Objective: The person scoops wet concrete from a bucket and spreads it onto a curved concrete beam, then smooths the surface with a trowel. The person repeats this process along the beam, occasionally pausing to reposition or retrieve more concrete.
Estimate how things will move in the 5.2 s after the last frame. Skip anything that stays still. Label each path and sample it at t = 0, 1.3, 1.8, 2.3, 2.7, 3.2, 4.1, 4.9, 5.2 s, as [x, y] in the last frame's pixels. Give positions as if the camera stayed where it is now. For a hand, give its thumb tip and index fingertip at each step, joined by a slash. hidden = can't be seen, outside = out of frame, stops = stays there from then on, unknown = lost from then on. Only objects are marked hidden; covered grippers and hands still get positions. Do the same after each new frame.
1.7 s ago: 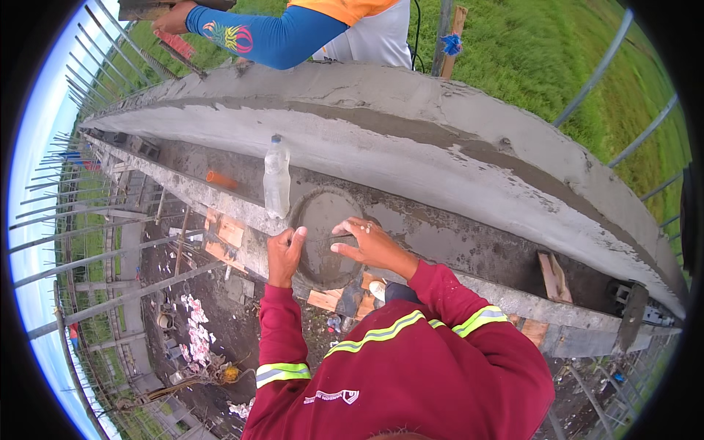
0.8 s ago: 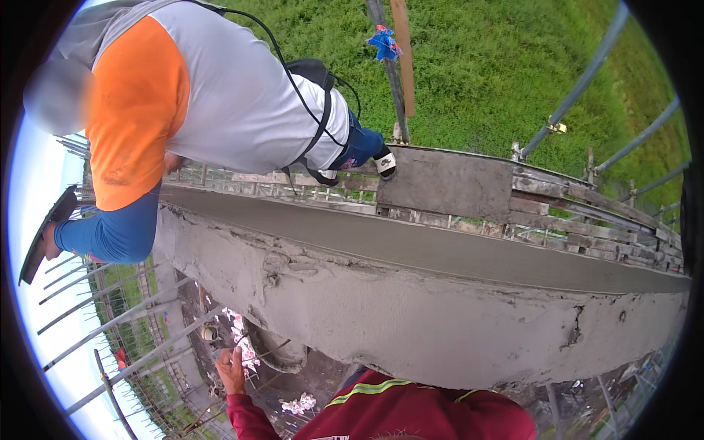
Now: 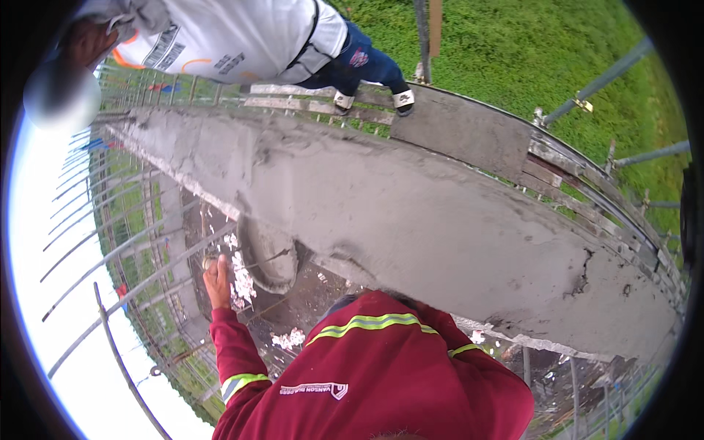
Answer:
round bucket of wet concrete: [268, 255] [268, 255] [268, 255] [268, 255] [268, 255] [263, 250] [241, 275] [250, 226] [246, 226]
left hand: [221, 258]/[224, 270] [230, 252]/[242, 256] [233, 250]/[236, 260] [225, 249]/[235, 255] [247, 257]/[241, 259] [252, 271]/[239, 268] [214, 277]/[215, 288] [226, 231]/[229, 237] [226, 229]/[224, 230]
right hand: [410, 267]/[414, 265] [252, 258]/[267, 257] [282, 257]/[292, 245] [244, 276]/[247, 250] [270, 271]/[270, 243] [339, 237]/[346, 219] [293, 238]/[292, 209] [298, 241]/[299, 212] [294, 242]/[296, 213]

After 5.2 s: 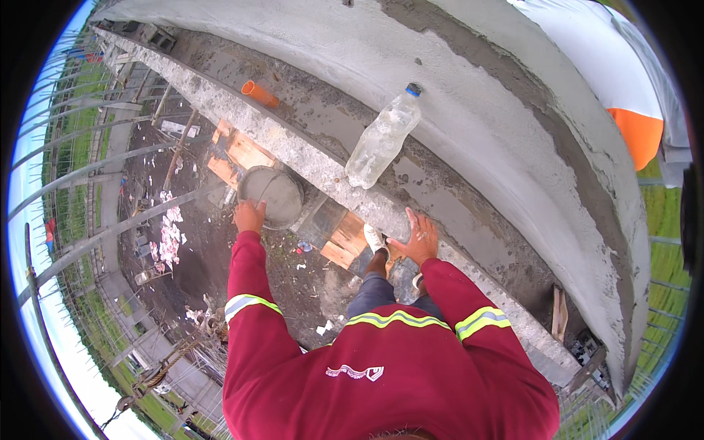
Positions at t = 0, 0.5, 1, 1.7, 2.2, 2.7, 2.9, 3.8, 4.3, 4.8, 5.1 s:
round bucket of wet concrete: [271, 197] [256, 180] stops
trowel with yellow handle: hidden hidden hidden [587, 369] [587, 369] [587, 369] [587, 369] [587, 369] [587, 369] [578, 379] [560, 375]
left hand: [267, 196]/[257, 196] [412, 94]/[384, 82] [452, 166]/[445, 149] [498, 300]/[506, 279] [494, 286]/[498, 265] [555, 347]/[563, 339] [548, 352]/[555, 339] [556, 347]/[561, 336] [590, 341]/[584, 336] [583, 350]/[576, 347] [589, 340]/[585, 337]
right hand: [391, 241]/[410, 208] [428, 263]/[454, 236] [443, 281]/[469, 259] [394, 358]/[391, 354] [468, 378]/[464, 375] [509, 381]/[506, 377] [512, 376]/[510, 372] [541, 395]/[537, 391] [556, 390]/[553, 382] [546, 401]/[541, 396] [542, 401]/[537, 395]

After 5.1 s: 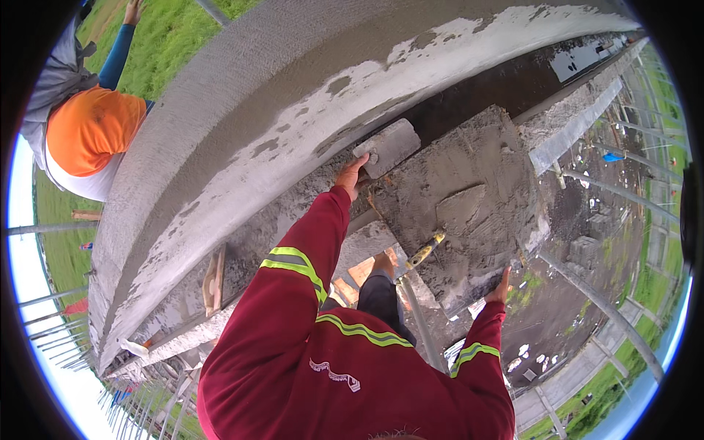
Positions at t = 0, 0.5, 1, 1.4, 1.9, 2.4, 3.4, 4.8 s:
square mortar-covered plywood board: [460, 209] [461, 214] [409, 248] [365, 271] [338, 289] [298, 315] [235, 326] [219, 313]
trowel with yellow handle: [442, 232] [447, 223] [406, 235] [365, 247] [344, 259] [304, 282] [240, 310] [222, 295]
broken gray hollow concrete block: [387, 147] [358, 173] [228, 282] [165, 332] [159, 333] [165, 326] [166, 316] [169, 314]
left hand: [364, 154]/[367, 158] [347, 180]/[342, 181] [211, 301]/[217, 285] [148, 337]/[157, 330] [141, 338]/[152, 333] [146, 328]/[156, 323] [146, 318]/[159, 313] [155, 319]/[168, 319]
right hand: [510, 268]/[498, 264] [501, 269]/[487, 265] [457, 298]/[467, 291] [416, 320]/[434, 306] [389, 332]/[391, 320] [344, 357]/[347, 344] [276, 381]/[288, 369] [236, 360]/[256, 354]

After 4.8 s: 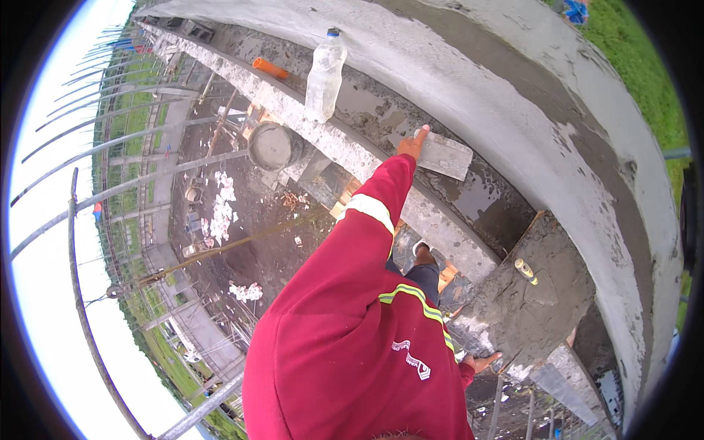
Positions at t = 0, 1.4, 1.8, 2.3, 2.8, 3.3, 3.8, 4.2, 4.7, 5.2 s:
square mortar-covered plywood board: [528, 297] [534, 283] [508, 226] stops
trowel with yellow handle: [535, 280] [537, 230] [534, 222] stops
broken gray hollow concrete block: [443, 155] [445, 163] [449, 163] [460, 162] [406, 151] [213, 151] [200, 149] [201, 84] [247, 47] [261, 40]
left hand: [428, 129]/[415, 140] [428, 138]/[423, 146] [429, 136]/[430, 145] [446, 135]/[439, 149] [384, 128]/[373, 123] [179, 143]/[191, 148] [170, 136]/[178, 146] [177, 75]/[185, 83] [235, 33]/[236, 42] [249, 26]/[246, 33]
right hand: [497, 352]/[495, 351] [533, 335]/[522, 349] [425, 218]/[455, 207] [423, 219]/[451, 206] [425, 218]/[457, 209] [427, 218]/[452, 205] [290, 139]/[294, 126] [271, 106]/[291, 90] [278, 109]/[297, 97] [280, 114]/[298, 101]

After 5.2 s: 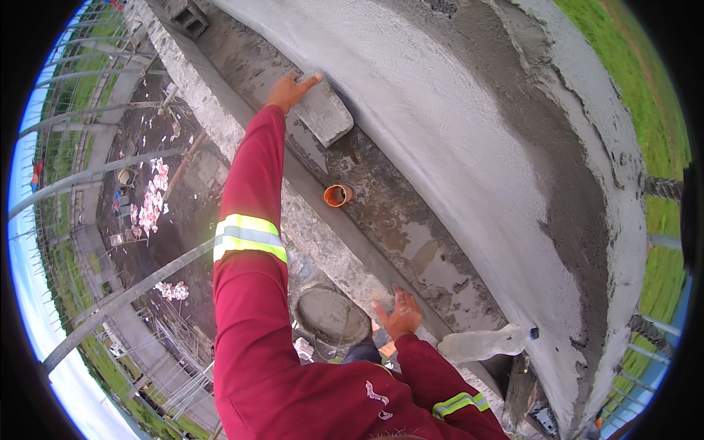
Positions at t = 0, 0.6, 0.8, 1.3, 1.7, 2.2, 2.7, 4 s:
square mortar-covered plywood board: [521, 394] [521, 394] [521, 394] [521, 394] [521, 394] [519, 419] outside outside
broken gray hollow concrete block: [322, 110] [316, 102] [320, 104] [339, 125] [339, 125] [339, 125] [339, 125] hidden
left hand: [319, 82]/[300, 84] [292, 75]/[282, 77] [312, 89]/[285, 82] [484, 371]/[487, 362] [496, 380]/[493, 376] [499, 388]/[492, 384] outside/[497, 439] outside
right hand: [374, 304]/[396, 286] [373, 304]/[394, 286] [369, 303]/[391, 284] [423, 338]/[419, 329] [501, 427]/[494, 426] [509, 429]/[501, 429] outside outside

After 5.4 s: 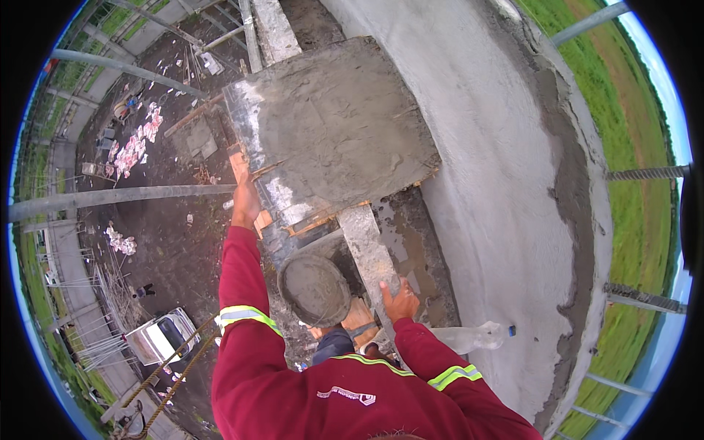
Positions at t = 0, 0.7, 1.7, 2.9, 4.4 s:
left hand: [243, 165]/[252, 161] [282, 304]/[274, 299] [330, 311]/[319, 310] [341, 309]/[335, 308] [313, 305]/[305, 309]
right hand: [382, 285]/[402, 278] [388, 275]/[407, 268] [389, 273]/[411, 266] [404, 265]/[424, 259] [306, 316]/[314, 300]

